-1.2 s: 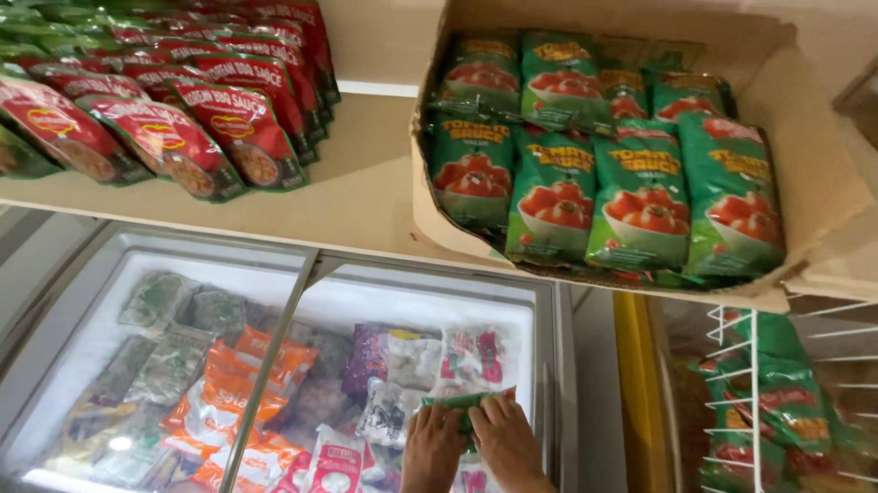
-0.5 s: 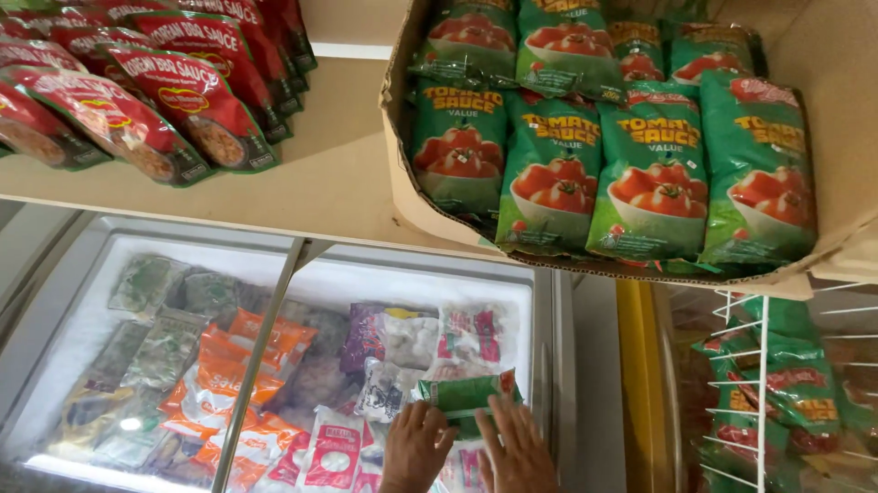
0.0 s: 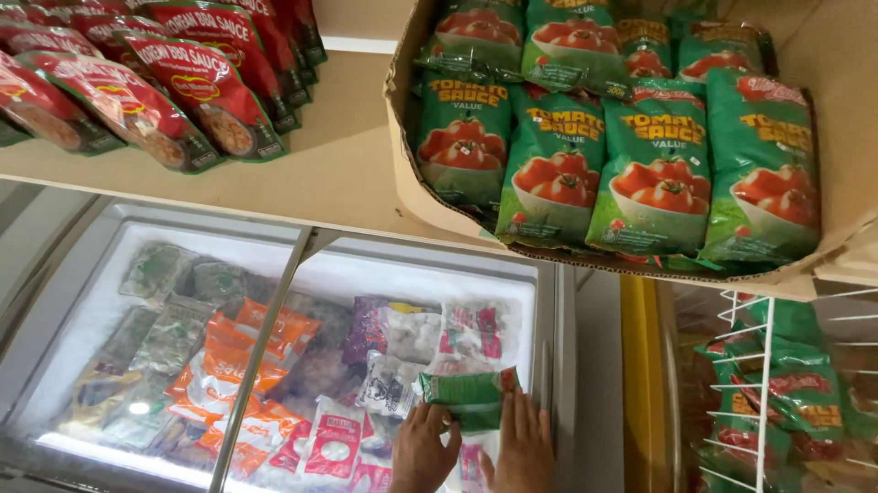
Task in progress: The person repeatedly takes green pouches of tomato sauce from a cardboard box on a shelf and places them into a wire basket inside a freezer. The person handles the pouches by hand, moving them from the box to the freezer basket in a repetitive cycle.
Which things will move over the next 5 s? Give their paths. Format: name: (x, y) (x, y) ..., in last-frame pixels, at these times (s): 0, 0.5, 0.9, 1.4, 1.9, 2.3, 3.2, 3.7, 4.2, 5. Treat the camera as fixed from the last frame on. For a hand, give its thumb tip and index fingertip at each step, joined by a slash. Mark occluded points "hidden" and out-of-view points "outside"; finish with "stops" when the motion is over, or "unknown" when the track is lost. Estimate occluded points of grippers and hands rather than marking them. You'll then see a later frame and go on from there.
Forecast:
green tomato sauce pouch: (468, 398) (464, 400) (468, 394) (470, 400) (463, 399) (461, 403) (482, 390) (494, 419) (517, 386) (622, 239)
left hand: (454, 425)/(449, 418) (460, 445)/(427, 397) (460, 418)/(466, 403) (452, 394)/(459, 388) (437, 418)/(439, 387) (430, 412)/(425, 399) (471, 405)/(463, 364) (475, 401)/(494, 401) (519, 423)/(507, 391) (657, 245)/(619, 207)
right hand: (479, 454)/(504, 397) (463, 450)/(483, 395) (476, 463)/(481, 421) (479, 441)/(482, 394) (467, 436)/(489, 373) (467, 437)/(502, 372) (485, 404)/(486, 373) (516, 374)/(530, 367) (515, 378)/(512, 384) (658, 258)/(645, 231)

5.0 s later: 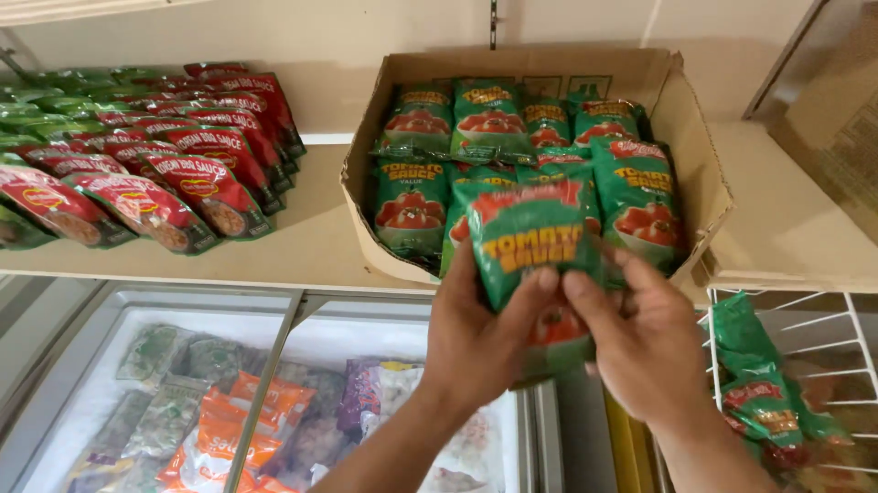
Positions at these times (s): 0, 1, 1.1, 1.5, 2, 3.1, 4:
green tomato sauce pouch: (538, 274) (546, 103) (547, 101) (551, 118) stops
green tomato sauce pouch: (741, 333) (741, 333) (741, 333) (741, 333) (741, 333) (741, 333) (710, 333)
left hand: (547, 273)/(523, 249) (602, 139)/(565, 81) (598, 140)/(564, 82) (554, 223)/(549, 178) unknown
right hand: (570, 286)/(563, 267) (548, 197)/(588, 149) (547, 197)/(585, 146) (536, 284)/(557, 256) (579, 477)/(576, 455) (758, 425)/(790, 399) (724, 360)/(719, 357)

